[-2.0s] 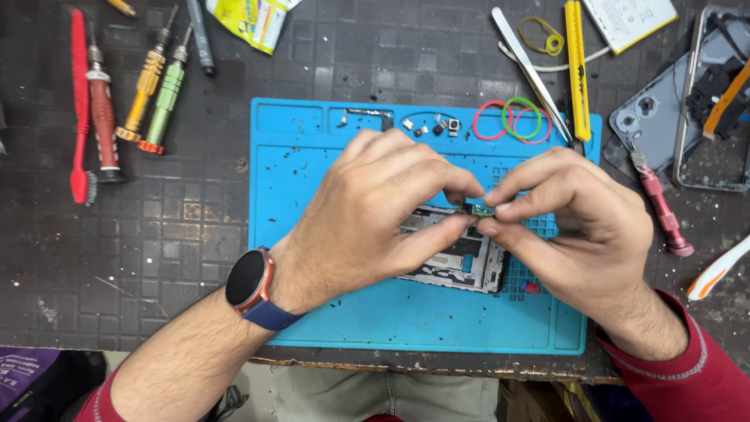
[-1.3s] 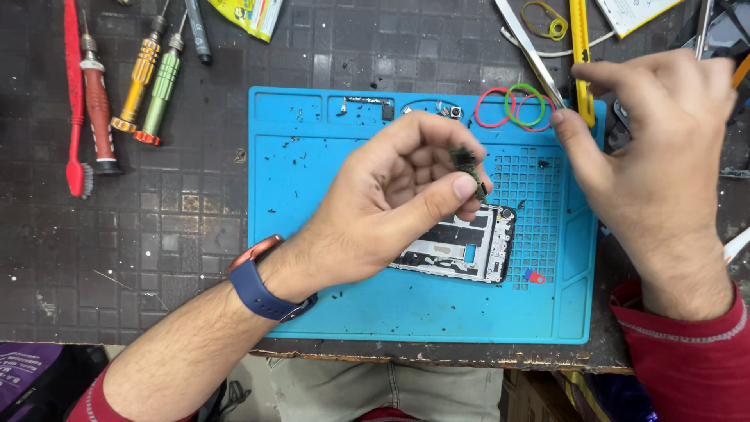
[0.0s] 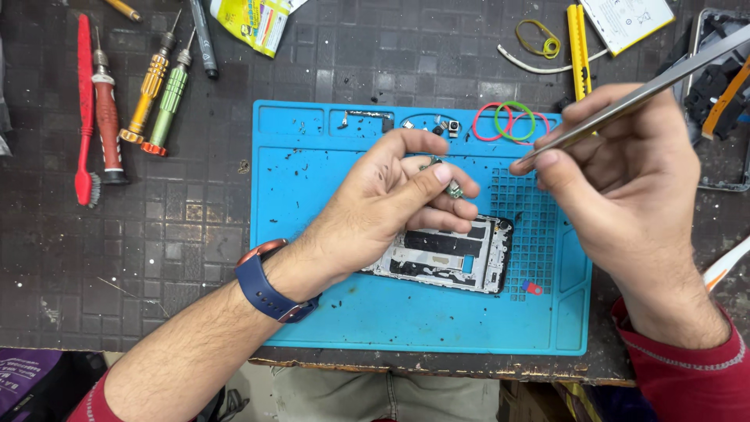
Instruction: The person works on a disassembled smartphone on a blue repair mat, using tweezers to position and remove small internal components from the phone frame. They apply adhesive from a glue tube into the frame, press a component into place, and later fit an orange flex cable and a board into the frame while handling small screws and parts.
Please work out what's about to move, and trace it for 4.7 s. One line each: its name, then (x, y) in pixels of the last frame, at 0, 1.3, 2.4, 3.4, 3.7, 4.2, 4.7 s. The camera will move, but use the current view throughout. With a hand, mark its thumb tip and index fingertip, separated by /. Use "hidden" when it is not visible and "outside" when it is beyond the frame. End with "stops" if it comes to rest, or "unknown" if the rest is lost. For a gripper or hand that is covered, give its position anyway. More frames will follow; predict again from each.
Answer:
small green circuit board: (446, 179) (458, 172) (460, 175) (465, 191) (461, 187) (464, 190) (465, 192)
metal tweezers: (645, 94) (603, 172) (595, 169) (601, 215) (604, 211) (602, 211) (672, 130)
left hand: (440, 166)/(451, 151) (449, 179)/(461, 161) (456, 187)/(474, 162) (458, 198)/(487, 173) (455, 191)/(484, 170) (459, 197)/(483, 175) (460, 203)/(480, 180)
right hand: (552, 151)/(580, 111) (519, 186)/(546, 162) (525, 186)/(547, 164) (526, 220)/(549, 189) (510, 212)/(523, 189) (501, 214)/(512, 193) (585, 173)/(579, 135)

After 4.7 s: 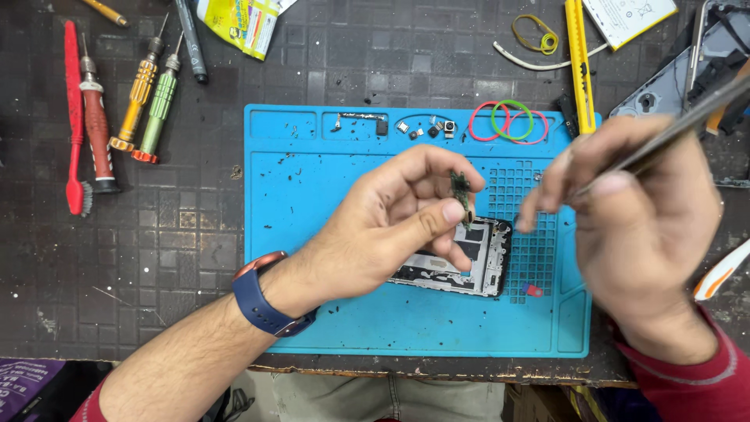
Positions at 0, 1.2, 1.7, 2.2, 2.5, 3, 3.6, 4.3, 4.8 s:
small green circuit board: (462, 195) (481, 214) (570, 126) (604, 98) (563, 119) (477, 182) (463, 196) stops
metal tweezers: (674, 131) (539, 42) stops
smartphone frame: (438, 263) (438, 263) (437, 255) (438, 200) (449, 235) (463, 259) (468, 267) (472, 271) (473, 273)
left hand: (457, 207)/(477, 183) (462, 217)/(453, 166) (448, 301)/(454, 197) (465, 246)/(417, 180) (453, 210)/(464, 175) (467, 235)/(480, 195) (469, 232)/(469, 209) (471, 226)/(472, 204) (466, 217)/(478, 205)
right hand: (584, 174)/(578, 135) (478, 230)/(472, 194) (558, 148)/(596, 105) (588, 116)/(632, 106) (573, 137)/(601, 122) (500, 186)/(509, 161) (485, 204)/(494, 181) (480, 203)/(487, 182) (489, 197)/(493, 176)

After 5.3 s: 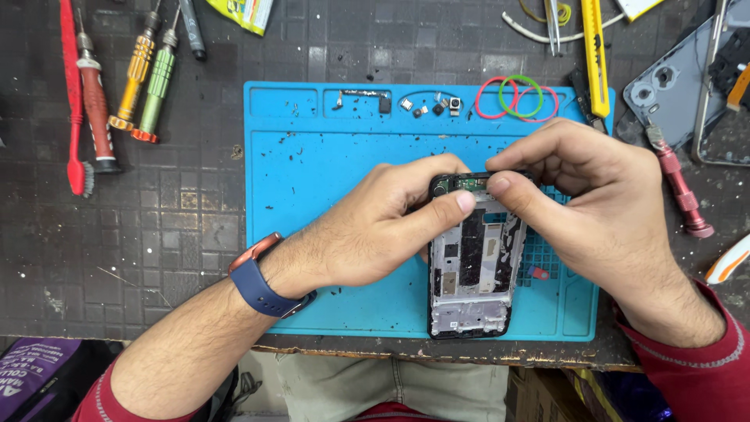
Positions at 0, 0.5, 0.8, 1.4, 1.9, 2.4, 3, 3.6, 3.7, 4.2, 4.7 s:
small green circuit board: (472, 184) (475, 177) (475, 176) (381, 59) (433, 94) (461, 187) (487, 214) stops
smartphone frame: (473, 256) (473, 250) (472, 250) (410, 168) (397, 185) (394, 244) (439, 240) stops
left hand: (468, 200)/(475, 205) (460, 186)/(477, 188) (459, 188)/(466, 193) (360, 76)/(390, 71) (406, 98)/(434, 105) (458, 198)/(462, 158) (452, 278)/(486, 178) (454, 273)/(486, 187) (453, 273)/(483, 190) (456, 272)/(481, 201) (455, 274)/(481, 199)
right hand: (500, 183)/(502, 164) (503, 176)/(504, 158) (501, 177)/(501, 159) (699, 55)/(679, 65) (659, 72)/(652, 77) (587, 93)/(589, 91) (612, 84)/(616, 82) (697, 47)/(689, 50) (684, 52)/(679, 52) outside/(740, 46) outside/(704, 64)

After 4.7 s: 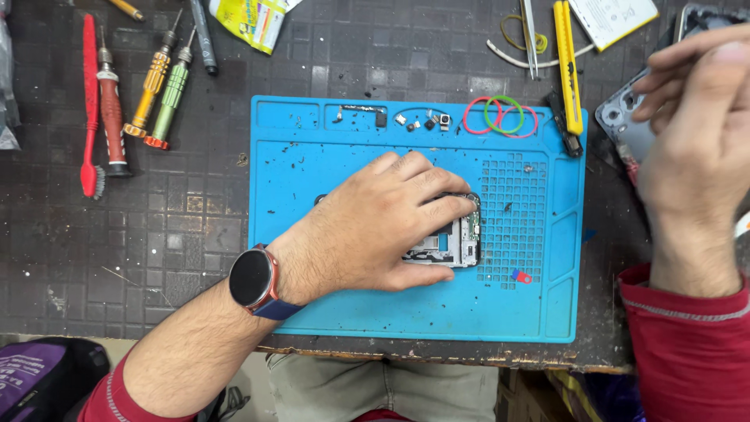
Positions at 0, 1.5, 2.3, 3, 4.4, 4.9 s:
left hand: (444, 277)/(468, 207) (443, 277)/(465, 212) (446, 281)/(464, 210) (354, 115)/(349, 103) (335, 108)/(336, 97) (336, 103)/(336, 96)
right hand: (726, 76)/(665, 91) (627, 77)/(594, 110) (605, 111)/(593, 111) (603, 110)/(594, 116) (596, 114)/(587, 119) (593, 113)/(584, 119)

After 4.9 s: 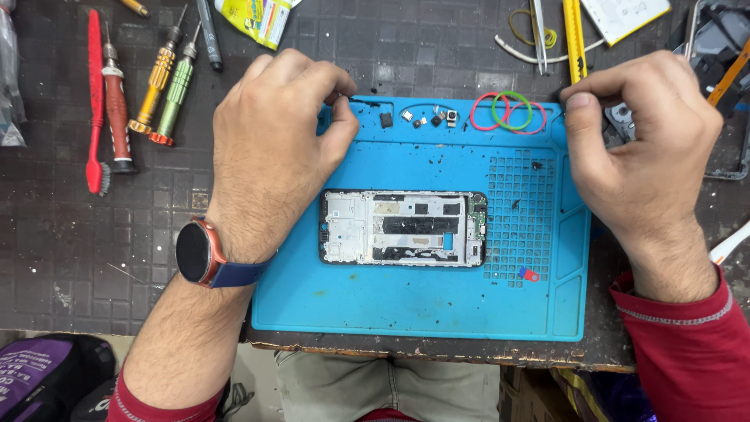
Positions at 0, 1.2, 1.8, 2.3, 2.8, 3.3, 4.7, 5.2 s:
thin black flex strip: (361, 102) (473, 190) (474, 179) (466, 178) (488, 166) (484, 165) (514, 135) (501, 146)
left hand: (342, 99)/(342, 92) (439, 193)/(446, 175) (441, 188)/(448, 175) (440, 183)/(446, 171) (446, 199)/(455, 168) (439, 187)/(457, 157) (420, 174)/(417, 163) (414, 271)/(424, 202)
right hand: (602, 109)/(593, 115) (468, 206)/(486, 180) (488, 176)/(499, 165) (486, 171)/(488, 157) (505, 159)/(504, 149) (508, 159)/(507, 150) (526, 143)/(529, 130) (516, 153)/(525, 144)

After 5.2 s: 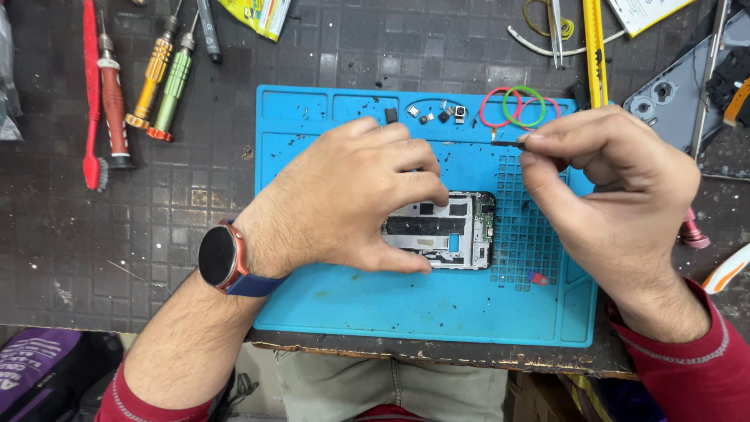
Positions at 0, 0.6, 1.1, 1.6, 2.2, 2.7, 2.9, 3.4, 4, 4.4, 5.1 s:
small green circuit board: (487, 218) (490, 223) (492, 228) (492, 228) (492, 228) (492, 228) (492, 228) (492, 228) (492, 228) (506, 185) (559, 156)
smartphone frame: (412, 230) (416, 230) (414, 241) (414, 241) (414, 241) (414, 241) (414, 241) (414, 241) (414, 241) (429, 211) (453, 202)
thin black flex strip: (513, 144) (517, 135) (507, 132) (461, 183) (337, 45) (333, 59) (333, 59) (333, 59) (333, 59) (333, 59) hidden
left hand: (419, 273)/(430, 202) (410, 270)/(449, 189) (441, 267)/(439, 192) (451, 204)/(441, 184) (330, 62)/(327, 58) (349, 84)/(334, 44) (380, 103)/(365, 60) (465, 232)/(457, 182) (451, 286)/(464, 197) (467, 254)/(461, 156) (106, 3)/outside
right hand: (528, 152)/(539, 143) (540, 139)/(534, 123) (539, 136)/(538, 119) (487, 189)/(488, 176) (534, 141)/(542, 130) (588, 118)/(569, 106) (594, 112)/(584, 111) (574, 120)/(568, 115) (569, 122)/(562, 120) (522, 162)/(514, 156) (570, 135)/(541, 143)

